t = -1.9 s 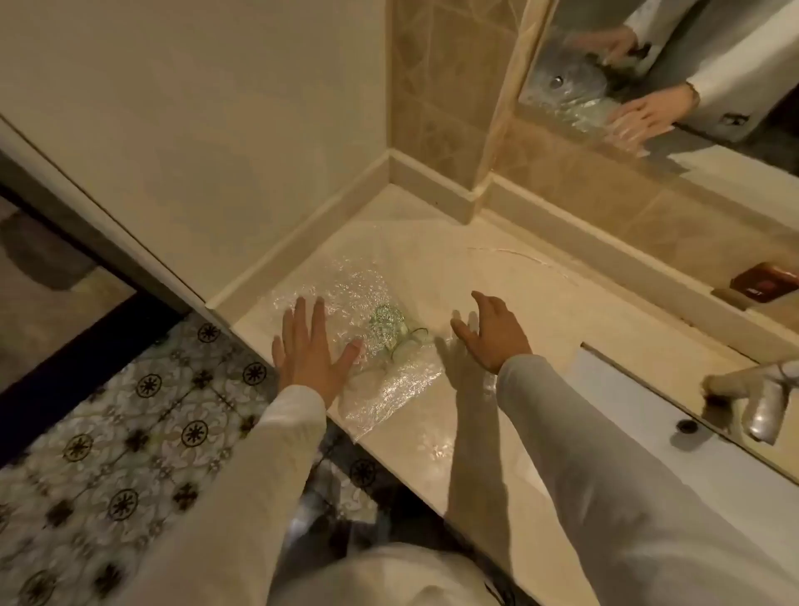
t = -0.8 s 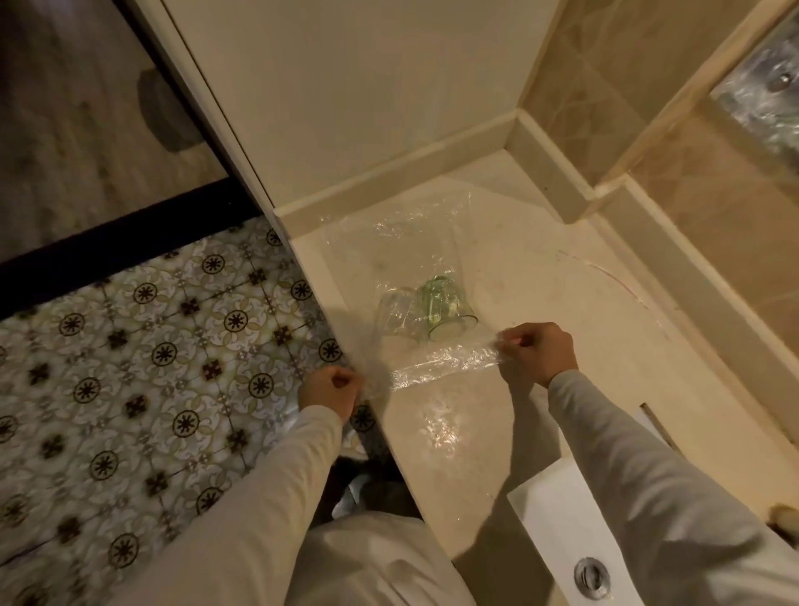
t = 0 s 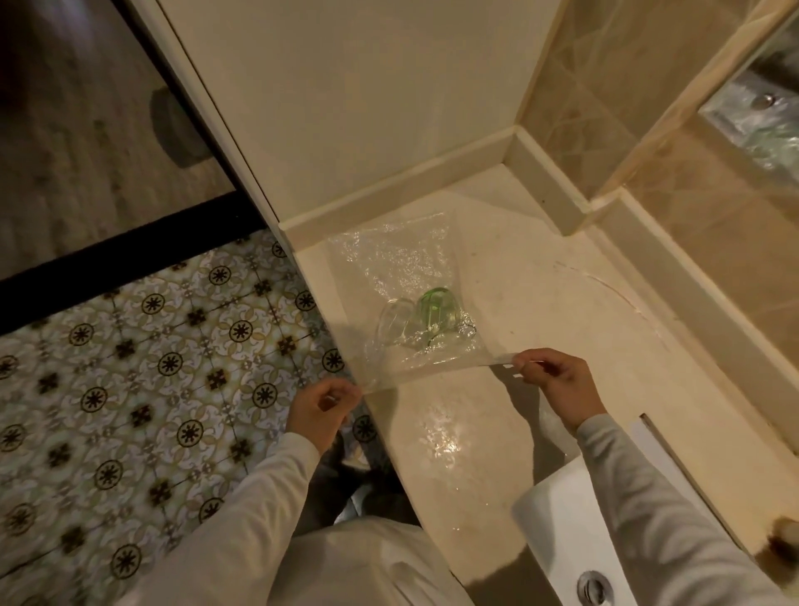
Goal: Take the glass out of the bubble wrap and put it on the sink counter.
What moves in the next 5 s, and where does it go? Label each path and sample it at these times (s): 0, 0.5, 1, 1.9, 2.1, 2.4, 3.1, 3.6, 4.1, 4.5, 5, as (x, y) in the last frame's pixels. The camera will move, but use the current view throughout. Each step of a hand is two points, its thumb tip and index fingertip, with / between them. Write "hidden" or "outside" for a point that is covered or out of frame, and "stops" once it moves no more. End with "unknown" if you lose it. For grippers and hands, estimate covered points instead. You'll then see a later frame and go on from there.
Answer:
clear bubble wrap bag: (409, 306) (413, 310) (418, 311) (411, 315) (410, 314) (410, 318) (419, 330) (413, 331) (414, 326) (414, 321) (397, 303)
left hand: (354, 397)/(355, 397) (356, 396)/(360, 392) (447, 360)/(419, 352) (435, 365)/(423, 322) (435, 391)/(429, 327) (434, 397)/(430, 330) (431, 380)/(427, 338) (430, 381)/(420, 348) (415, 381)/(418, 350) (415, 380)/(427, 349) (409, 354)/(434, 322)
right hand: (519, 370)/(514, 362) (521, 370)/(515, 365) (467, 357)/(447, 387) (431, 383)/(442, 404) (451, 404)/(454, 407) (494, 418)/(486, 421) (552, 355)/(535, 370) (481, 348)/(506, 363) (520, 362)/(545, 361) (569, 355)/(546, 372) (475, 355)/(470, 350)

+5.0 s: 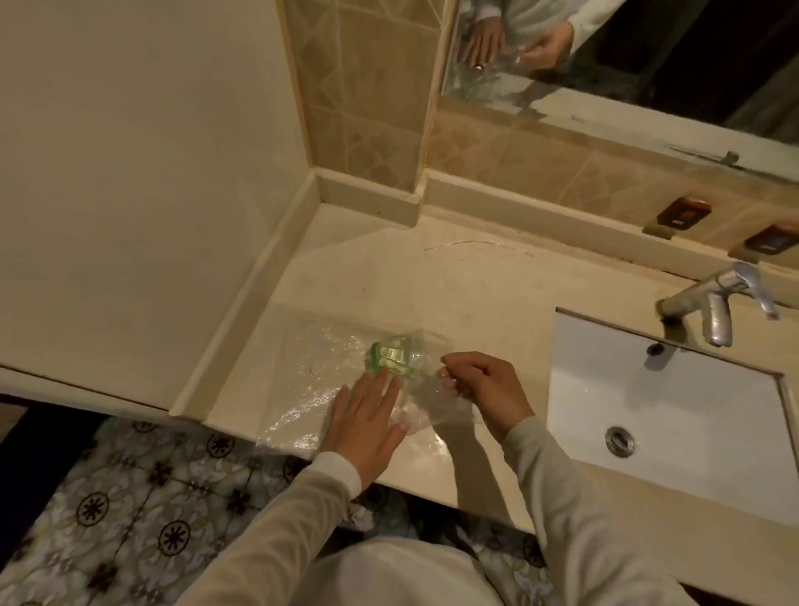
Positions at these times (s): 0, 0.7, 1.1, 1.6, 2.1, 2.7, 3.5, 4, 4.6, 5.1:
clear bubble wrap bag: (356, 385) (373, 387) (375, 385) (368, 391) (371, 398) (377, 397) (381, 401) (385, 394) (379, 401) (383, 395)
clear drinking glass: hidden (392, 404) (392, 405) (394, 408) (412, 409) (442, 402) (451, 400) (461, 396) (489, 381) (551, 298)
left hand: (405, 418)/(395, 373) (376, 423)/(369, 395) (362, 410)/(366, 391) (367, 395)/(372, 389) (384, 405)/(393, 399) (414, 411)/(418, 400) (423, 412)/(427, 412) (437, 412)/(439, 411) (442, 412)/(442, 402) (447, 414)/(437, 406)
right hand: (449, 371)/(442, 371) (484, 348)/(477, 333) (487, 382)/(467, 397) (491, 373)/(468, 390) (501, 378)/(480, 392) (510, 378)/(489, 393) (505, 375)/(495, 388) (516, 373)/(502, 381) (520, 387)/(512, 387) (563, 300)/(563, 301)

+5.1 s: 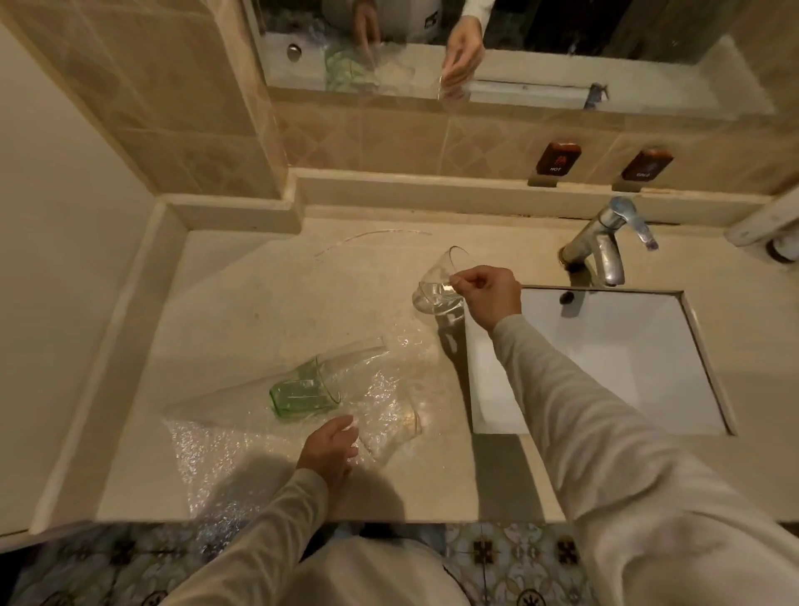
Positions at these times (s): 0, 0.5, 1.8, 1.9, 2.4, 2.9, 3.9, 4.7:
clear bubble wrap bag: (290, 431) (283, 438) (299, 409) (300, 412) (301, 416) (302, 423) (301, 430) (295, 434)
green drinking glass: (303, 391) (303, 391) (293, 366) (295, 368) (309, 378) (320, 379) (354, 372) (362, 362)
clear drinking glass: (441, 282) (444, 259) (448, 246) stops
left hand: (361, 431)/(356, 422) (347, 427)/(347, 415) (279, 378)/(268, 369) (277, 378)/(267, 369) (281, 367)/(293, 381) (291, 387)/(300, 386) (326, 367)/(347, 387) (338, 362)/(341, 365)
right hand: (453, 282)/(453, 282) (445, 265)/(443, 266) (390, 330)/(384, 328) (382, 337)/(376, 340) (370, 328)/(361, 348) (383, 329)/(372, 356) (413, 335)/(397, 364) (384, 372)/(383, 355)

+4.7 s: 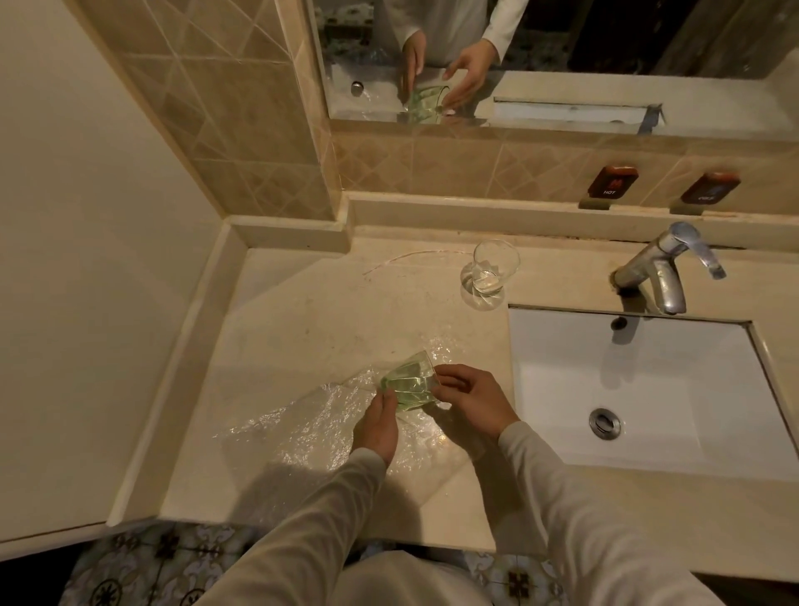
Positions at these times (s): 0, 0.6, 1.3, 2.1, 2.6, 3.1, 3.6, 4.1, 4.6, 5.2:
clear bubble wrap bag: (337, 447) (341, 444) (354, 455) (354, 455) (354, 455) (354, 455) (366, 458) (344, 379) (306, 367) (283, 361)
green drinking glass: (409, 382) (436, 365) (439, 298) (434, 256) stops
left hand: (387, 381)/(387, 384) (376, 393)/(374, 386) (391, 344)/(396, 329) (416, 277)/(419, 260) (426, 274)/(427, 251) (433, 284)/(423, 268) (374, 372)/(374, 374) (280, 319)/(281, 325) (270, 350)/(249, 307) (284, 410)/(254, 348)
right hand: (432, 394)/(430, 376) (453, 376)/(448, 369) (436, 312)/(442, 303) (436, 274)/(434, 269) (441, 268)/(439, 264) (439, 268)/(442, 265) (462, 322)/(471, 312) (425, 340)/(447, 342) (346, 338)/(379, 322) (300, 396)/(339, 351)

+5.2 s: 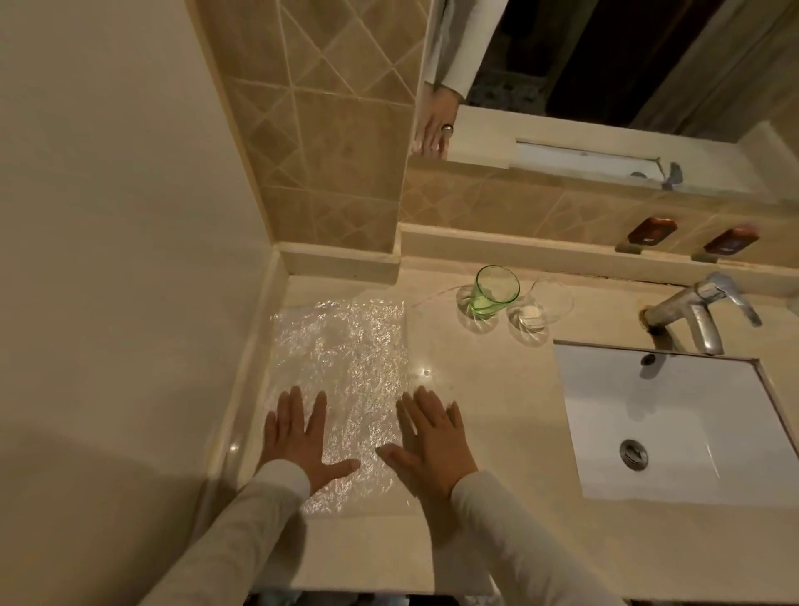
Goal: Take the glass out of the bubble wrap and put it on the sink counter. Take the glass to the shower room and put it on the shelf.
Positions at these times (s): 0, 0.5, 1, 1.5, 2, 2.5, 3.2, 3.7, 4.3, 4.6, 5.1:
clear bubble wrap bag: (343, 400) (345, 368) (345, 368) (345, 368) (345, 368) (345, 368) hidden hidden hidden hidden hidden
green drinking glass: (493, 291) (493, 291) (496, 289) (498, 289) (517, 294) (676, 421) outside hidden hidden hidden hidden
clear drinking glass: (542, 306) (542, 306) (537, 308) (542, 304) (571, 317) (743, 493) outside hidden hidden hidden hidden
left hand: (362, 456)/(316, 386) (487, 344)/(436, 297) (521, 317)/(490, 278) (524, 310)/(499, 287) (543, 302)/(521, 289) (697, 435)/(685, 400) outside unknown
right hand: (383, 442)/(405, 389) (528, 330)/(550, 318) (526, 311)/(565, 289) (530, 308)/(561, 290) (563, 316)/(587, 303) (761, 499)/(781, 491) unknown

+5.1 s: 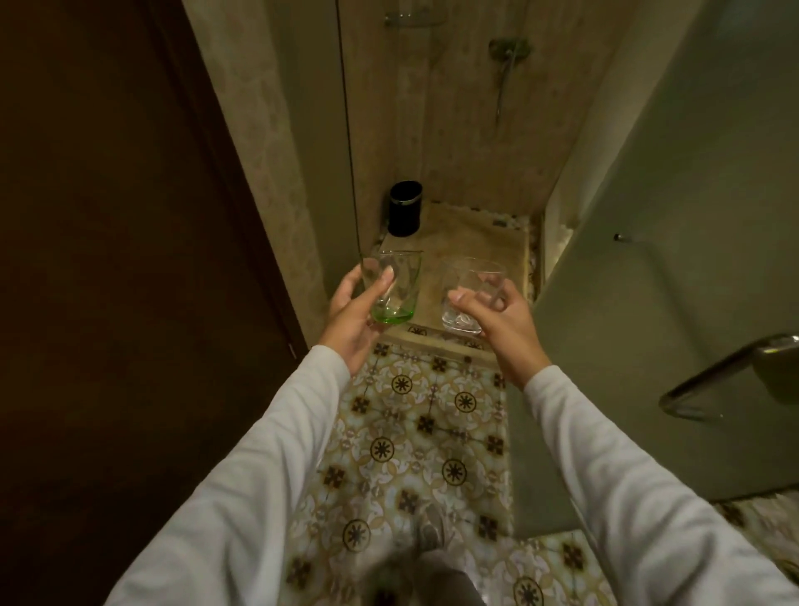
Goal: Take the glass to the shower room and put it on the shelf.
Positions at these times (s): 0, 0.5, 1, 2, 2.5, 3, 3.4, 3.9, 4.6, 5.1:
green drinking glass: (392, 286) (436, 192) (431, 144) (440, 90) (476, 50) (473, 36) (459, 23) (453, 20) outside outside
clear drinking glass: (471, 296) (498, 208) (479, 156) (477, 92) (506, 49) (503, 37) (487, 21) (480, 18) outside outside
left hand: (395, 274)/(382, 265) (439, 174)/(428, 183) (434, 129)/(430, 140) (442, 78)/(442, 88) (477, 36)/(474, 50) (476, 20)/(471, 39) (461, 10)/(458, 24) (455, 7)/(453, 20) outside outside
right hand: (450, 294)/(473, 276) (484, 198)/(497, 194) (466, 155)/(480, 149) (467, 89)/(477, 87) (499, 42)/(504, 48) (496, 33)/(502, 34) (481, 12)/(487, 22) (474, 12)/(479, 18) outside outside

